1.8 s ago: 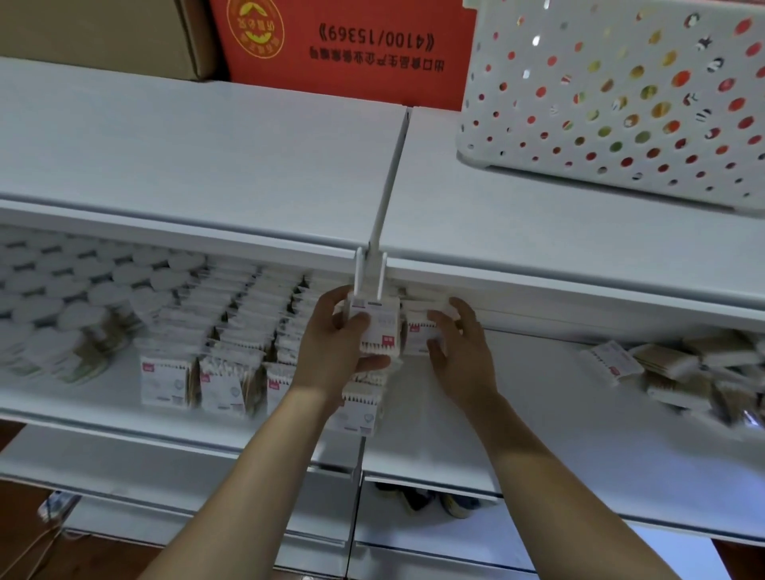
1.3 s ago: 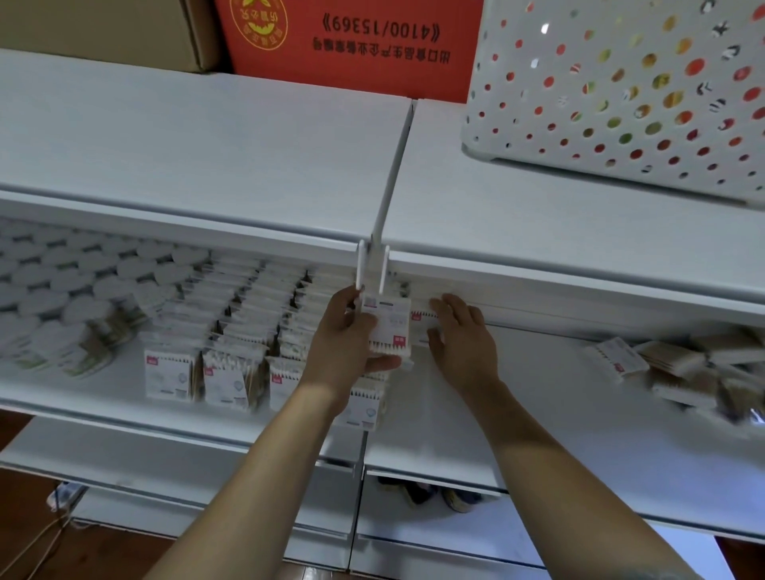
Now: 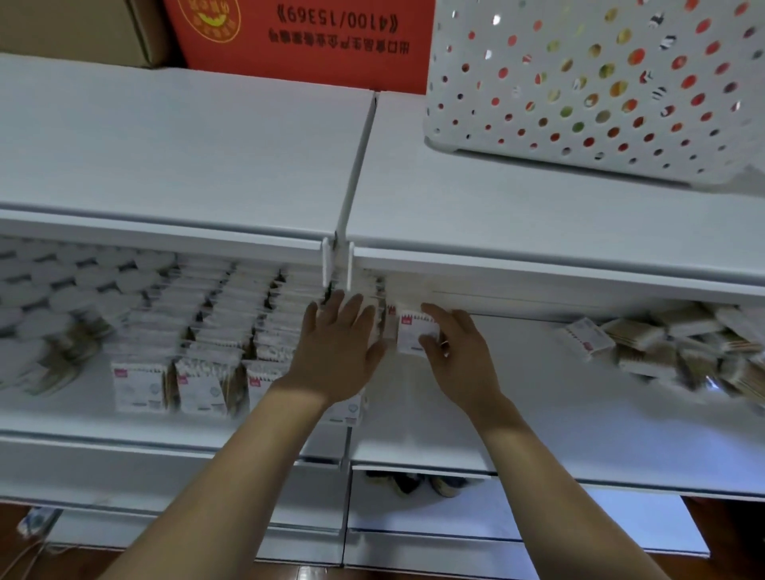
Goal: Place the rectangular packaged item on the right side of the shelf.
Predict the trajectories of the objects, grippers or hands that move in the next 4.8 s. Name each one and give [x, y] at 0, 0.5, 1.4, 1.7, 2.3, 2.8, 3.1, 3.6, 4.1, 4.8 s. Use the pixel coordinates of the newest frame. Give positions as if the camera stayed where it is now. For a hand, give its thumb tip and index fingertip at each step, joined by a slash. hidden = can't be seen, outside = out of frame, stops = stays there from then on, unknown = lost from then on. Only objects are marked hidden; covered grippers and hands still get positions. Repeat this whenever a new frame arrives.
cotton swab packet: [415, 331] [399, 331] [407, 332] stops
cotton swab packet: [588, 337] [588, 337] [588, 337] [573, 361] [679, 401] [697, 404] [750, 406] [730, 427] [726, 434] [661, 431]
cotton swab packet: hidden hidden hidden hidden hidden hidden outside [722, 392] hidden hidden
cotton swab packet: hidden hidden hidden hidden hidden hidden hidden hidden [726, 384] [657, 384]
left hand: [383, 334]/[368, 304] [384, 345]/[371, 308] [556, 372]/[531, 335] [581, 371]/[549, 344] [682, 392]/[680, 391] [700, 392]/[701, 386] [745, 352]/[748, 361] [735, 373]/[673, 345] [746, 356]/[687, 364] [678, 362]/[617, 365]
right hand: [427, 335]/[426, 303] [414, 338]/[418, 307] [570, 362]/[587, 336] [579, 387]/[587, 370] [761, 368]/[762, 350] outside/[761, 313] outside [733, 335]/[727, 311] outside/[754, 389] [736, 341]/[715, 321]

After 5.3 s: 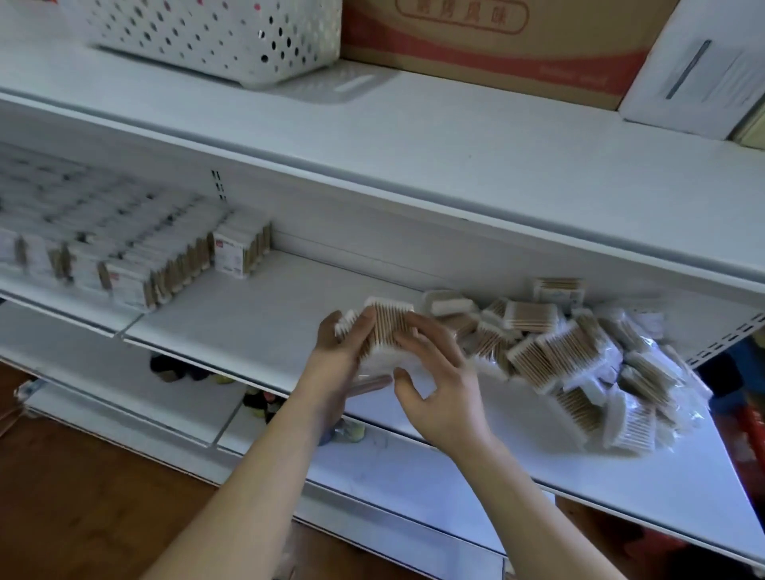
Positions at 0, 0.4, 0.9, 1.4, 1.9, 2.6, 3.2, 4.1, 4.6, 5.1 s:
cotton swab packet: [371, 383] [269, 364] [176, 340] [131, 297] [96, 278] hidden hidden hidden [133, 243] [139, 228]
cotton swab packet: hidden hidden hidden hidden hidden hidden hidden [123, 239] [169, 222] [158, 244]
cotton swab packet: [330, 324] [274, 321] [186, 304] [130, 261] [102, 245] [163, 227] [136, 252] [212, 271] hidden hidden
cotton swab packet: [390, 325] [325, 290] [237, 284] [219, 253] [231, 263] hidden hidden hidden hidden hidden
left hand: [375, 311]/[354, 311] [259, 293]/[260, 299] [171, 274]/[182, 273] [108, 234]/[119, 229] [71, 211]/[117, 213] [125, 216]/[135, 211] [131, 219]/[133, 204] [110, 210]/[118, 205] [116, 199]/[130, 206] [146, 228]/[141, 205]
right hand: [403, 367]/[396, 335] [349, 300]/[360, 283] [248, 293]/[255, 261] [226, 264]/[227, 245] [237, 266]/[249, 245] [162, 255]/[165, 233] [152, 249]/[152, 228] [221, 266]/[231, 250] [179, 247]/[175, 227] [171, 245]/[172, 223]

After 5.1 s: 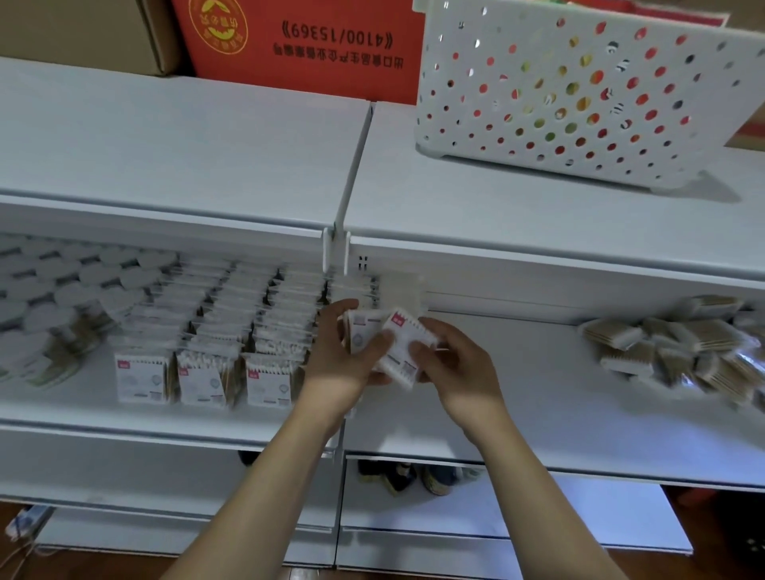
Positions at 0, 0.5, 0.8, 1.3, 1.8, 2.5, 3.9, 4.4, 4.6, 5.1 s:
cotton swab packet: [365, 331] [343, 347] [350, 350] [395, 353] [401, 376] stops
cotton swab packet: [404, 347] [398, 363] [395, 365] hidden hidden hidden hidden hidden hidden hidden
cotton swab packet: hidden hidden hidden hidden hidden hidden [708, 335] [736, 335] outside outside
left hand: [384, 331]/[361, 304] [328, 336]/[313, 323] [336, 341]/[332, 321] [389, 346]/[372, 305] [365, 396]/[356, 323] [391, 380]/[375, 319] [699, 387]/[666, 344] [733, 346]/[707, 351] outside outside/[759, 383]
right hand: [415, 344]/[420, 321] [410, 366]/[404, 344] [407, 364]/[409, 340] [408, 352]/[408, 330] [417, 382]/[410, 354] [410, 387]/[426, 342] [703, 368]/[710, 336] [756, 360]/[752, 349] outside outside

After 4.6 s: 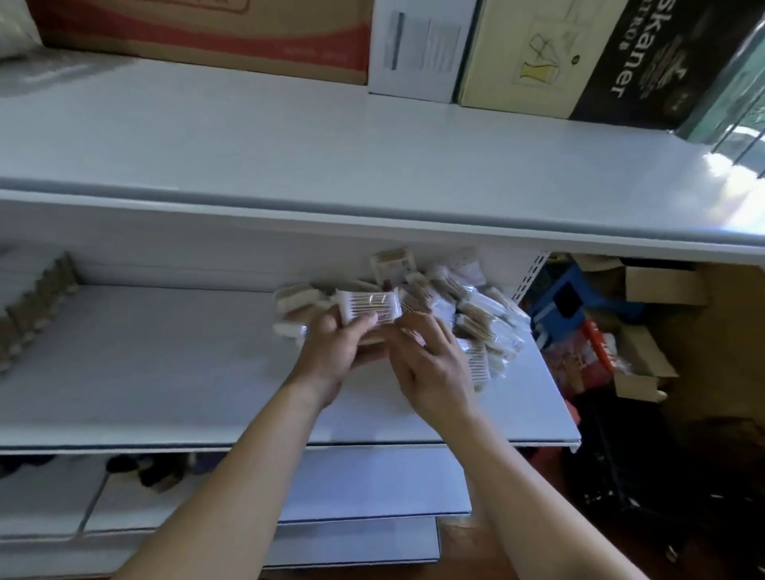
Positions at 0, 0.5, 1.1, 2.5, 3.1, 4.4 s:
cotton swab packet: [368, 307] [390, 349] hidden hidden hidden hidden
cotton swab packet: [475, 364] [458, 359] [316, 345] hidden hidden hidden
cotton swab packet: hidden hidden hidden [205, 349] hidden outside
cotton swab packet: hidden hidden hidden [285, 323] [177, 344] outside
left hand: [374, 316]/[382, 313] [392, 345]/[383, 334] [299, 324]/[281, 314] [206, 328]/[173, 315] [130, 315]/[166, 323] outside
right hand: [401, 335]/[392, 321] [446, 369]/[470, 365] [350, 320]/[348, 310] [281, 333]/[294, 311] [177, 379]/[183, 346] outside

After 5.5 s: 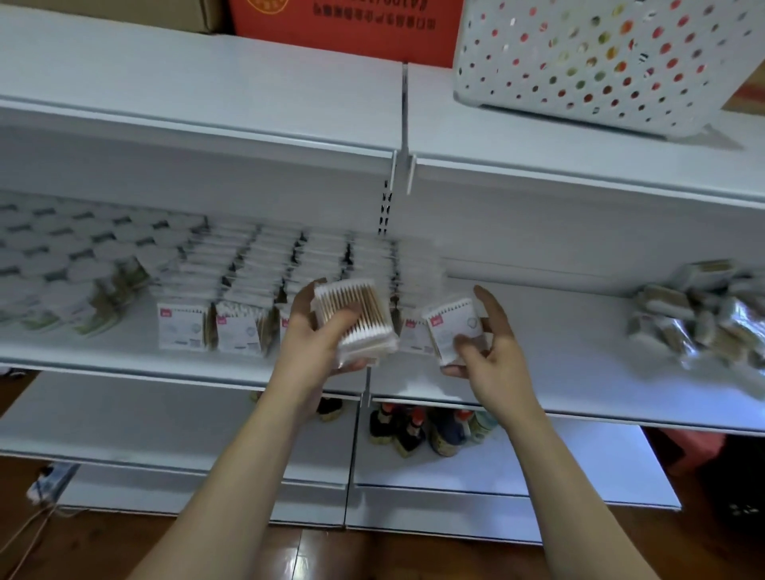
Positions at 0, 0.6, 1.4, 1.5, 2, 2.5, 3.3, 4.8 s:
cotton swab packet: hidden hidden hidden hidden hidden [553, 355] [484, 313] [514, 323]
cotton swab packet: [356, 317] [373, 333] [380, 343] [390, 341] [495, 328] [551, 329] [507, 285] [473, 266]
cotton swab packet: [454, 330] [432, 340] [431, 343] [431, 343] [431, 343] [431, 343] hidden hidden
left hand: [354, 308]/[336, 281] [377, 321]/[365, 302] [386, 330]/[374, 319] [397, 331]/[383, 318] [495, 309]/[467, 300] [522, 315]/[512, 306] [451, 297]/[446, 280] [447, 297]/[448, 298]
right hand: [459, 337]/[469, 288] [449, 348]/[451, 306] [437, 344]/[448, 316] [455, 340]/[460, 320] [520, 336]/[520, 322] [575, 339]/[591, 326] [529, 282]/[529, 262] [504, 330]/[512, 310]

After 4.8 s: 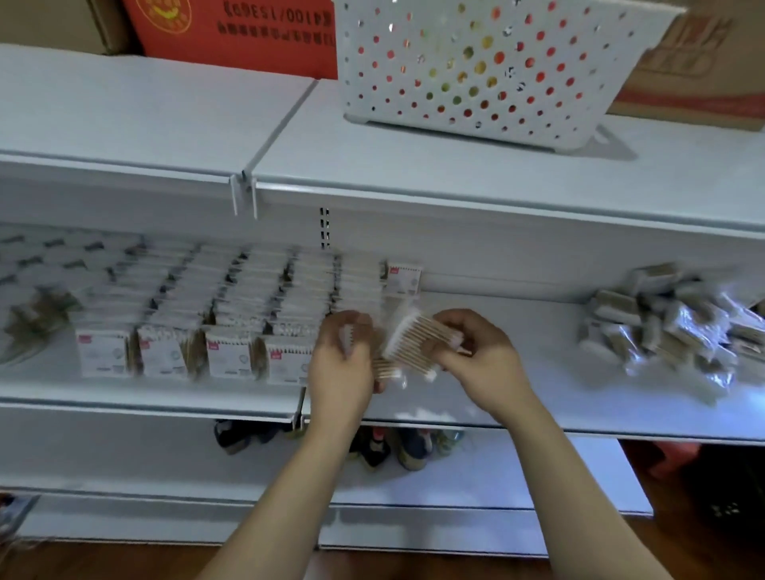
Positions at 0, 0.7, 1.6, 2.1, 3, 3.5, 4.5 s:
cotton swab packet: [385, 365] hidden [381, 324] [405, 295] [430, 287] [404, 292] [448, 301]
cotton swab packet: [420, 342] [442, 345] [405, 283] [409, 275] [409, 275] hidden hidden
left hand: [364, 314]/[365, 316] [410, 319]/[409, 313] [355, 311]/[350, 285] [384, 314]/[395, 291] [391, 306]/[384, 282] [396, 328]/[372, 292] [608, 366]/[576, 335]
right hand: [426, 346]/[431, 326] [443, 344]/[440, 288] [415, 290]/[415, 273] [428, 274]/[410, 296] [450, 292]/[438, 272] [423, 310]/[412, 284] [625, 363]/[638, 350]

